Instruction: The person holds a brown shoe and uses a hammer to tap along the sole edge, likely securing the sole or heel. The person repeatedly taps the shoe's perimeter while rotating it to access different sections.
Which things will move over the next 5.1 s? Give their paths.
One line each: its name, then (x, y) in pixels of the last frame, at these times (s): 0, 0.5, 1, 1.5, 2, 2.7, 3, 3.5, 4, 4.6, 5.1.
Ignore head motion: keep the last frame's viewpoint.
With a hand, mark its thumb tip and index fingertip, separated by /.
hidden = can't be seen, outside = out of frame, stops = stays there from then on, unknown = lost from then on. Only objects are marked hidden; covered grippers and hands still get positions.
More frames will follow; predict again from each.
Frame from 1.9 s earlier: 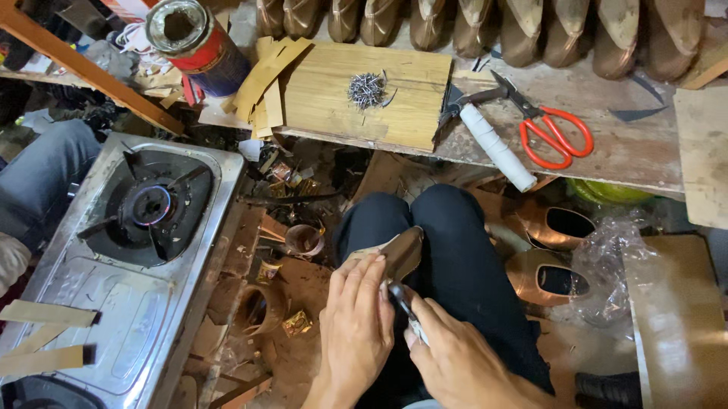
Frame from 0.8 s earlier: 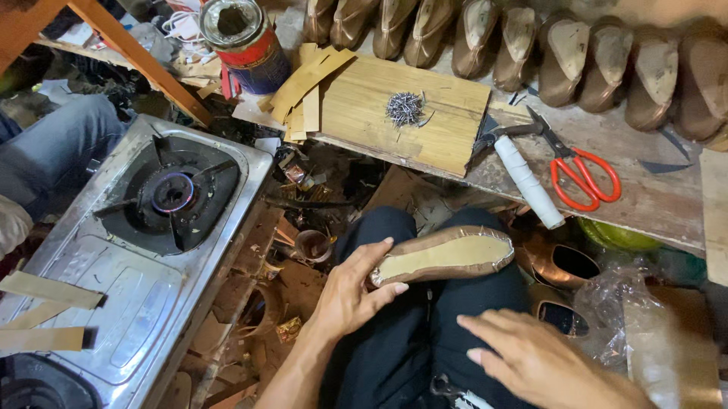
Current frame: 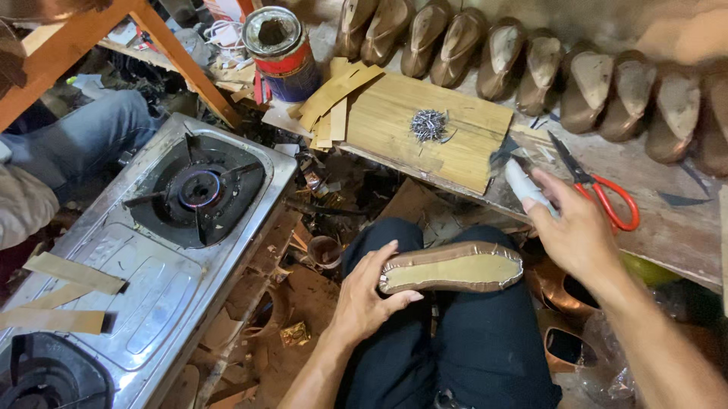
brown shoe on a last: (452, 268) (457, 260) (453, 256) (455, 254) (458, 242) (469, 228) (475, 231) (482, 233) (482, 234) (480, 235) (463, 220)
hammer with white-wrapped handle: (523, 187) (457, 302) (490, 344) (473, 321) (477, 286) (698, 291) (525, 271) (628, 286) (586, 270) (560, 276) (546, 300)
left hand: (416, 298)/(392, 241) (421, 291)/(395, 245) (413, 287)/(391, 238) (419, 280)/(395, 236) (424, 271)/(396, 228) (449, 254)/(449, 191) (461, 262)/(458, 199) (469, 262)/(466, 201) (468, 264)/(469, 204) (431, 269)/(423, 208) (426, 243)/(401, 200)
right hand: (530, 208)/(544, 174) (455, 327)/(455, 292) (446, 326)/(448, 308) (450, 311)/(456, 281) (458, 307)/(463, 284) (680, 305)/(627, 301) (524, 300)/(529, 279) (579, 283)/(588, 257) (558, 268)/(565, 254) (544, 281)/(557, 267) (507, 297)/(513, 280)

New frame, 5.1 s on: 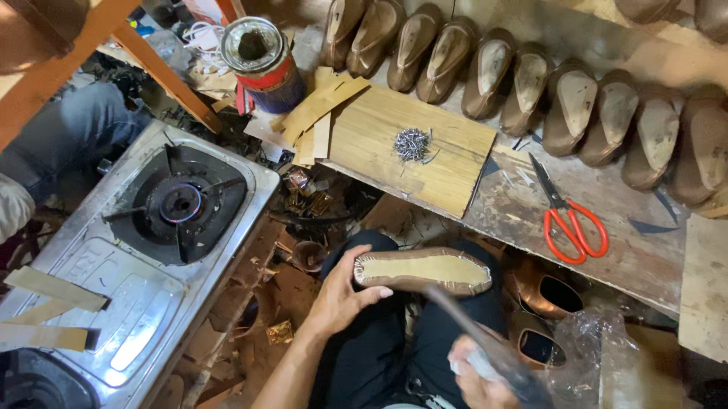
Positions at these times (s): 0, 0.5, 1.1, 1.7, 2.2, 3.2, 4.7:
brown shoe on a last: (422, 272) (424, 268) (425, 277) (438, 279) (439, 279) (439, 283) (479, 329)
hammer with white-wrapped handle: (487, 358) (422, 306) (482, 322) (527, 388) (495, 334) (496, 319) (522, 208)
left hand: (386, 294)/(367, 247) (386, 291)/(369, 246) (402, 303)/(396, 248) (417, 307)/(419, 255) (420, 306)/(420, 251) (422, 302)/(427, 254) (470, 393)/(442, 326)
right hand: (454, 353)/(461, 336) (409, 324)/(413, 294) (463, 348)/(469, 345) (495, 367)/(506, 351) (481, 356)/(496, 337) (492, 328)/(500, 318) (528, 253)/(542, 231)

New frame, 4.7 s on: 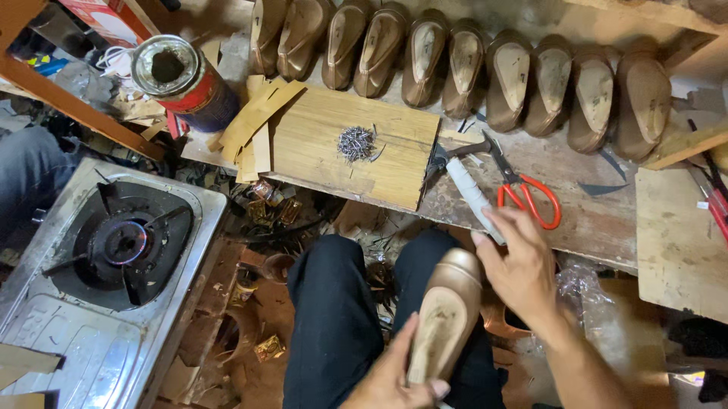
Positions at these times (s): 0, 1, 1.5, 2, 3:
brown shoe on a last: (444, 320) (457, 286) (459, 282) (457, 282) (449, 309)
hammer with white-wrapped handle: (469, 191) (478, 177) stops
tan cardboard strip: (264, 114) (276, 99) (271, 95) (287, 114) (432, 300)
left hand: (439, 388)/(410, 322) (268, 122)/(250, 110) (255, 99)/(249, 103) (275, 148)/(272, 150) (433, 346)/(453, 329)
right hand: (477, 238)/(488, 213) (456, 287)/(456, 266) (461, 284)/(461, 268) (459, 282)/(466, 256) (484, 268)/(471, 254)

